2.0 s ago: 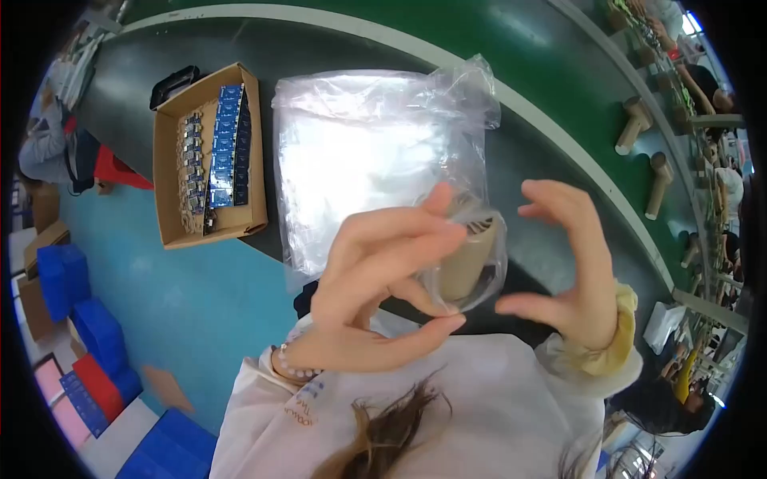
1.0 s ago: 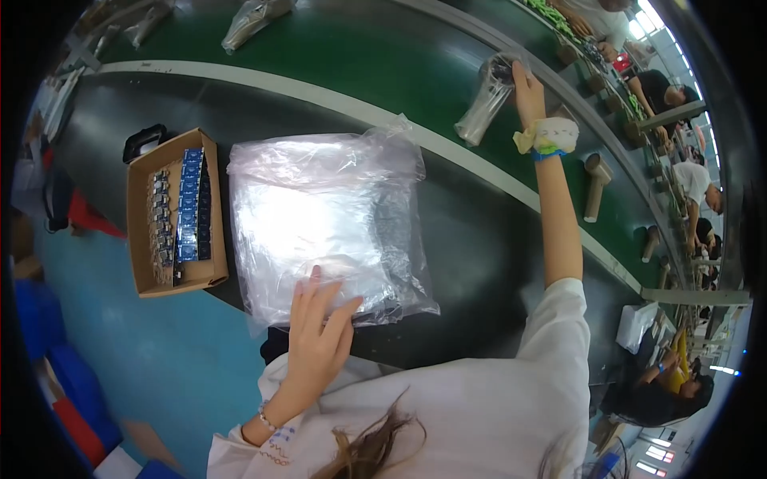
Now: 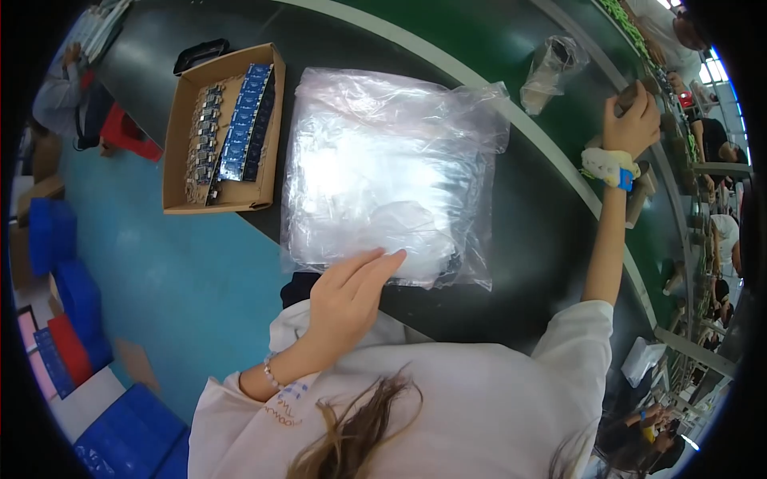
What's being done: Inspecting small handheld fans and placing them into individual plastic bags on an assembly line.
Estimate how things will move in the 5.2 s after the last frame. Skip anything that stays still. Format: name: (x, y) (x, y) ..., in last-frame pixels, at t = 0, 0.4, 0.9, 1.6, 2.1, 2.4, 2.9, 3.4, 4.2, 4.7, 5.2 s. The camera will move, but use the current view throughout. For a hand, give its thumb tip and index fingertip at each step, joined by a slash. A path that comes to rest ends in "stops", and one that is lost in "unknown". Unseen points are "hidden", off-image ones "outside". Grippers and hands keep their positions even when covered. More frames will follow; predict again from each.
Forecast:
beige handheld fan: (627, 102) (617, 133) (610, 143) (617, 220) (520, 305) (498, 289) (483, 303) (474, 293) (451, 298) (555, 77) (512, 37)
small clear plastic bag: hidden hidden hidden (417, 245) (411, 248) (415, 253) (424, 261) (450, 262) (438, 304) (546, 86) (511, 38)
left hand: (372, 280)/(394, 258) (402, 275)/(398, 273) (409, 286)/(424, 278) (410, 275)/(446, 244) (409, 309)/(438, 261) (432, 326)/(456, 280) (436, 350)/(466, 294) (426, 333)/(465, 282) (433, 357)/(454, 256) (417, 312)/(436, 305) (402, 287)/(417, 265)
right hand: (616, 94)/(636, 80) (620, 111)/(646, 97) (612, 139)/(635, 122) (639, 273)/(666, 196) (506, 349)/(533, 270) (480, 341)/(509, 248) (491, 367)/(509, 264) (449, 341)/(485, 266) (446, 315)/(429, 222) (620, 40)/(577, 17) (565, 18)/(564, 24)

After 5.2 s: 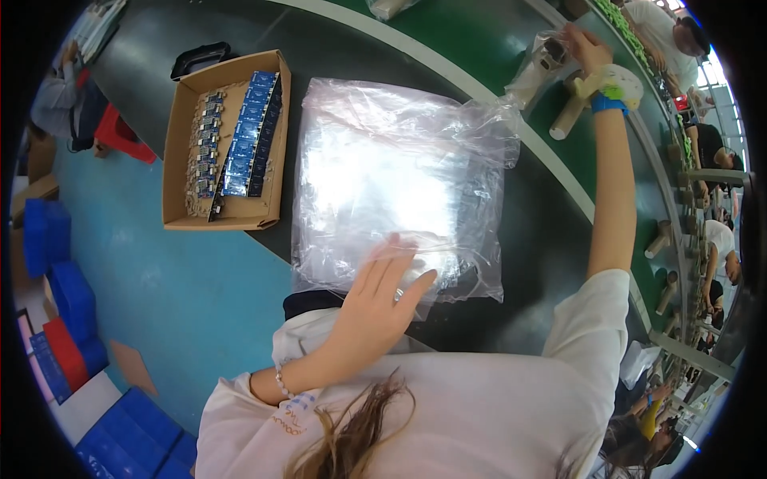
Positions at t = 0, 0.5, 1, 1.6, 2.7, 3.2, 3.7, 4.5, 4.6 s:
beige handheld fan: (569, 113) (569, 113) (570, 83) (566, 138) (559, 362) (557, 299) (556, 335) (498, 294) (502, 297)
left hand: (408, 301)/(423, 280) (424, 306)/(433, 268) (408, 324)/(427, 299) (382, 323)/(405, 306) (415, 288)/(436, 273) (421, 297)/(444, 259) (433, 285)/(455, 257) (457, 309)/(482, 251) (457, 314)/(483, 251)
right hand: (566, 26)/(564, 31) (565, 61)/(576, 58) (560, 60)/(587, 53) (547, 121)/(570, 80) (538, 429)/(614, 341) (551, 336)/(589, 253) (554, 392)/(610, 281) (506, 339)/(519, 243) (515, 341)/(521, 241)

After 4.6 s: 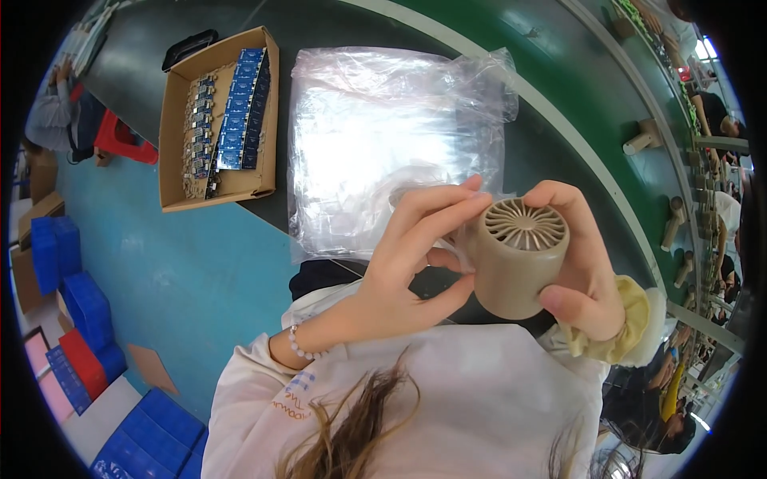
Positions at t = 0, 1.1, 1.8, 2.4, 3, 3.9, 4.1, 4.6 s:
beige handheld fan: (513, 251) (492, 272) (596, 68) (558, 45) stops
beige handheld fan: (642, 138) (642, 138) (642, 138) (642, 138) (627, 76) (587, 114) (608, 138) (567, 272)
small clear plastic bag: (441, 218) (462, 242) (580, 54) (549, 30) stops
small clear plastic bag: hidden hidden hidden hidden hidden (392, 217) (401, 217) (410, 227)
left hand: (466, 274)/(488, 198) (464, 325)/(496, 248) (410, 279)/(434, 266) (425, 280)/(431, 231) (402, 269)/(417, 244) (394, 255)/(399, 237) (392, 258)/(400, 253) (426, 255)/(445, 219)
right hand: (530, 297)/(529, 186) (465, 285)/(478, 186) (624, 34)/(602, 24) (610, 64)/(628, 62) (622, 63)/(652, 70) (557, 111)/(583, 82) (616, 112)/(605, 93) (660, 289)/(571, 199)

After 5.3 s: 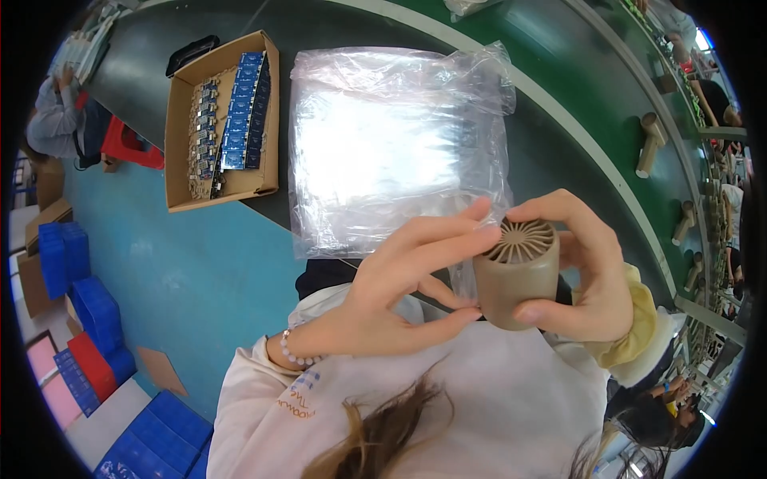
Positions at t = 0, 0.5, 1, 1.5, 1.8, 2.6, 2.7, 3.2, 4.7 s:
beige handheld fan: (513, 266) (513, 241) (482, 221) (592, 242) (610, 78) (582, 57) stops
beige handheld fan: (651, 141) (651, 141) (651, 141) (651, 141) (651, 141) (651, 141) (615, 82) (596, 29) (555, 300)
small clear plastic bag: (461, 239) (483, 217) (468, 220) (579, 249) (602, 77) (577, 60) stops
small clear plastic bag: hidden hidden hidden hidden hidden hidden hidden (419, 231) (413, 217)
left hand: (466, 308)/(494, 231) (482, 306)/(523, 269) (469, 297)/(501, 253) (440, 275)/(470, 249) (419, 280)/(439, 268) (400, 259)/(423, 214) (402, 261)/(422, 223) (403, 270)/(415, 252) (416, 235)/(432, 218)
right hand: (518, 320)/(521, 212) (483, 295)/(530, 209) (479, 284)/(524, 149) (575, 189)/(570, 139) (648, 53)/(627, 40) (612, 76)/(628, 73) (612, 73)/(631, 73) (619, 80)/(656, 76) (555, 362)/(575, 261)

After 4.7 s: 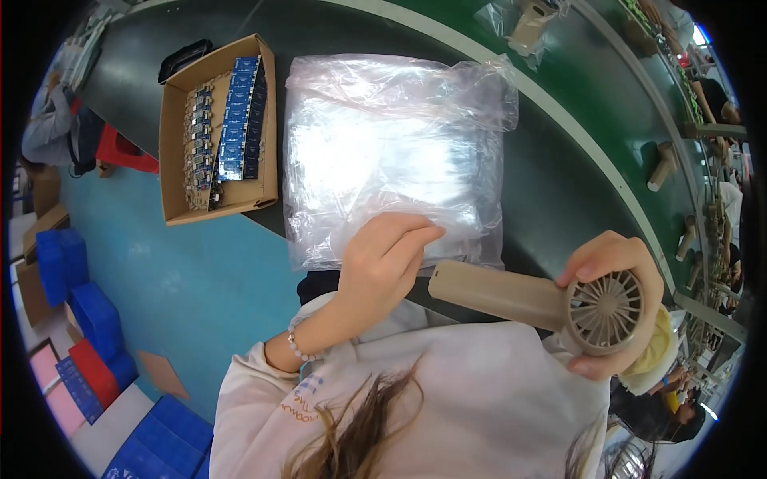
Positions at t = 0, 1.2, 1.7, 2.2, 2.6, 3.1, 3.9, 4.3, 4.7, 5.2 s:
beige handheld fan: (557, 305) (502, 267) (489, 238) (472, 279) (593, 108) (594, 31) stops
beige handheld fan: (663, 165) (663, 165) (663, 165) (663, 165) (663, 165) (663, 165) (678, 106) (709, 97) (683, 121) (698, 173)
small clear plastic bag: (413, 225) (444, 232) (486, 234) (465, 285) (590, 122) (589, 35) stops
left hand: (417, 244)/(433, 228) (463, 307)/(493, 267) (471, 299)/(504, 289) (482, 363)/(500, 387) (421, 316)/(439, 308) (415, 314)/(437, 303) (463, 287)/(492, 253) (407, 283)/(433, 249) (409, 283)/(436, 257) (418, 292)/(448, 279)
right hand: (558, 368)/(578, 273) (510, 318)/(509, 217) (480, 289)/(512, 197) (475, 322)/(470, 251) (647, 88)/(604, 61) (611, 32)/(605, 38) (641, 84)/(656, 94) (624, 96)/(654, 80) (604, 115)/(635, 95) (606, 106)/(623, 99)

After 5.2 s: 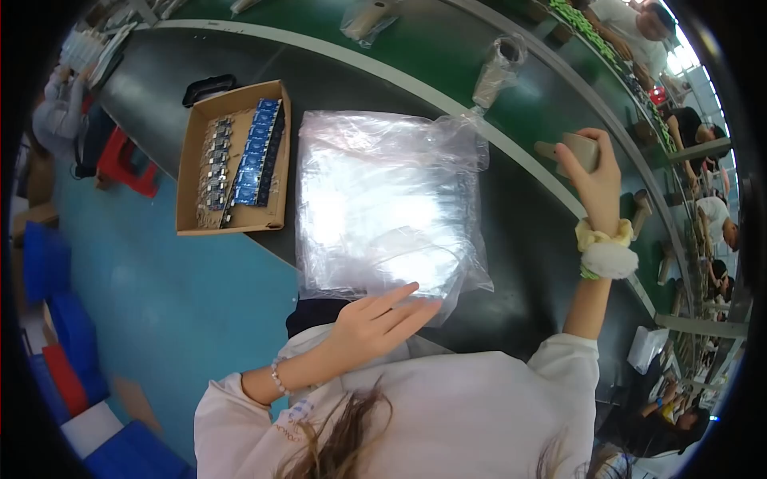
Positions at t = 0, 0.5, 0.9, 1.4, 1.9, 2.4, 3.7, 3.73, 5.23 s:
beige handheld fan: (573, 153) (572, 230) (550, 314) (523, 322) (514, 304) (504, 293) (456, 255) (476, 239) (514, 82)
beige handheld fan: (641, 211) (641, 211) (641, 211) (641, 211) (641, 211) (641, 211) (641, 211) (641, 211) (602, 137)
small clear plastic bag: (413, 275) (415, 280) (401, 258) (413, 259) (408, 262) (428, 268) (443, 256) (466, 243) (514, 83)
left hand: (401, 315)/(428, 301) (408, 311)/(424, 288) (406, 296)/(413, 287) (416, 284)/(424, 263) (406, 284)/(433, 261) (443, 312)/(463, 272) (441, 311)/(459, 295) (435, 308)/(452, 305) (392, 290)/(409, 275)
right hand: (561, 147)/(578, 138) (603, 263)/(602, 198) (558, 377)/(568, 289) (529, 380)/(530, 306) (508, 356)/(517, 288) (493, 322)/(501, 256) (466, 288)/(473, 205) (476, 276)/(482, 191) (594, 116)/(610, 113)

